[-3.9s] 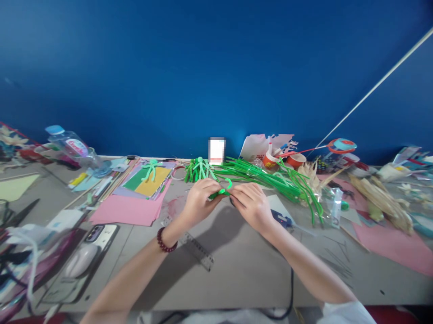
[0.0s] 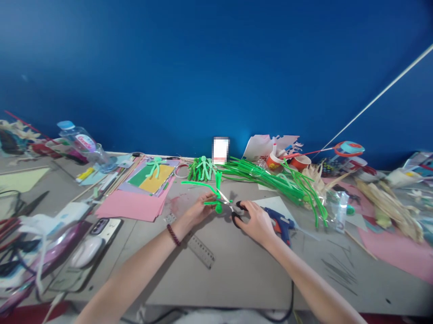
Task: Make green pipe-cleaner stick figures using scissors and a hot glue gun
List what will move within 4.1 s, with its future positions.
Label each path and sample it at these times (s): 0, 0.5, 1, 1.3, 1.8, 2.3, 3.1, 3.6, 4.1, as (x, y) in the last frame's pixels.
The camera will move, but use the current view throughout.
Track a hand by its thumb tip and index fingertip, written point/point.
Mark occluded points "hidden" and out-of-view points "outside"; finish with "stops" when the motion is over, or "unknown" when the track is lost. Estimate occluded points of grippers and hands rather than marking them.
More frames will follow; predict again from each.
black-handled scissors: (233, 208) (233, 210) (234, 212) (234, 214) (235, 215) (233, 214) (234, 219) (241, 208) (240, 201)
right hand: (237, 217)/(239, 208) (236, 217)/(238, 211) (238, 220)/(240, 217) (238, 222)/(243, 224) (238, 223)/(244, 229) (232, 222)/(241, 228) (231, 222)/(243, 230) (237, 213)/(245, 219) (242, 208)/(245, 209)

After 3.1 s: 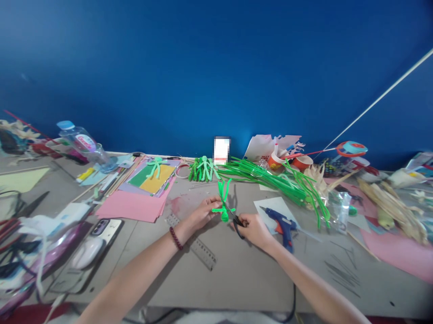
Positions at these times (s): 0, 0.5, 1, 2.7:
black-handled scissors: (236, 220) (243, 209) (242, 202) (229, 196)
right hand: (233, 223)/(245, 231) (238, 214)/(247, 220) (243, 208)/(246, 210) (226, 206)/(227, 210)

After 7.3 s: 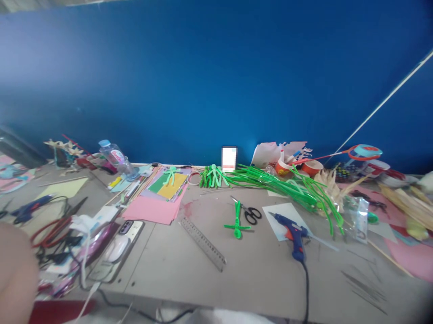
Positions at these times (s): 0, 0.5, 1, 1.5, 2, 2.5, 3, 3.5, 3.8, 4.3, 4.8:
green pipe-cleaner stick figure: (237, 221) (237, 221) (236, 222) (233, 201) (224, 204) (226, 211) (230, 208) (228, 210) stops

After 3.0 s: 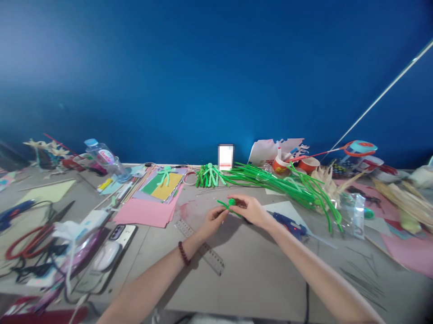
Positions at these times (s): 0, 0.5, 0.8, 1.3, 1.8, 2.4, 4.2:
green pipe-cleaner stick figure: (228, 208) (226, 210) (226, 212) (226, 211) (225, 213) (221, 206) (200, 194)
left hand: (230, 211)/(228, 220) (230, 210)/(228, 221) (229, 210)/(226, 221) (229, 210)/(227, 223) (227, 210)/(228, 217) (223, 206)/(221, 201) (199, 189)/(202, 191)
right hand: (230, 207)/(227, 199) (230, 207)/(225, 204) (231, 202)/(227, 197) (231, 207)/(226, 201) (234, 199)/(230, 191) (240, 203)/(235, 197) unknown

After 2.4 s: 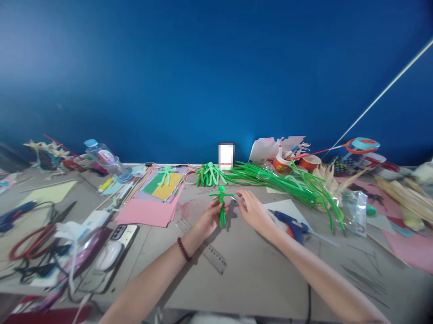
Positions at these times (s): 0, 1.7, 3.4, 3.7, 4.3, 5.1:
green pipe-cleaner stick figure: (222, 204) (201, 193) (197, 188) (228, 201) (233, 192) (234, 191)
left hand: (223, 205)/(222, 200) (200, 188)/(202, 190) (201, 190)/(198, 185) (228, 204)/(226, 200) (229, 185)/(227, 178) (238, 197)/(233, 194)

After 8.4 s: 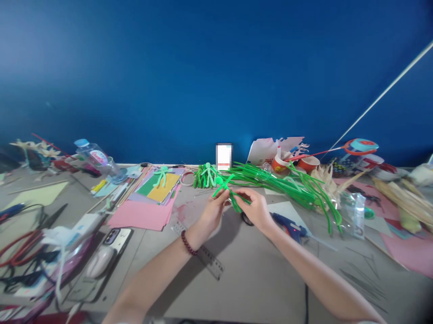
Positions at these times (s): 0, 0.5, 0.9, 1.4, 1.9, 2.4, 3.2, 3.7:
green pipe-cleaner stick figure: (229, 191) (226, 191) (224, 191) (219, 187) (220, 188) (218, 187) stops
left hand: (229, 192)/(226, 193) (225, 189)/(221, 189) (227, 189)/(223, 190) (224, 188)/(220, 186) (224, 189)/(220, 187) (222, 187)/(220, 187) (224, 189)/(220, 189) (221, 186)/(218, 186)

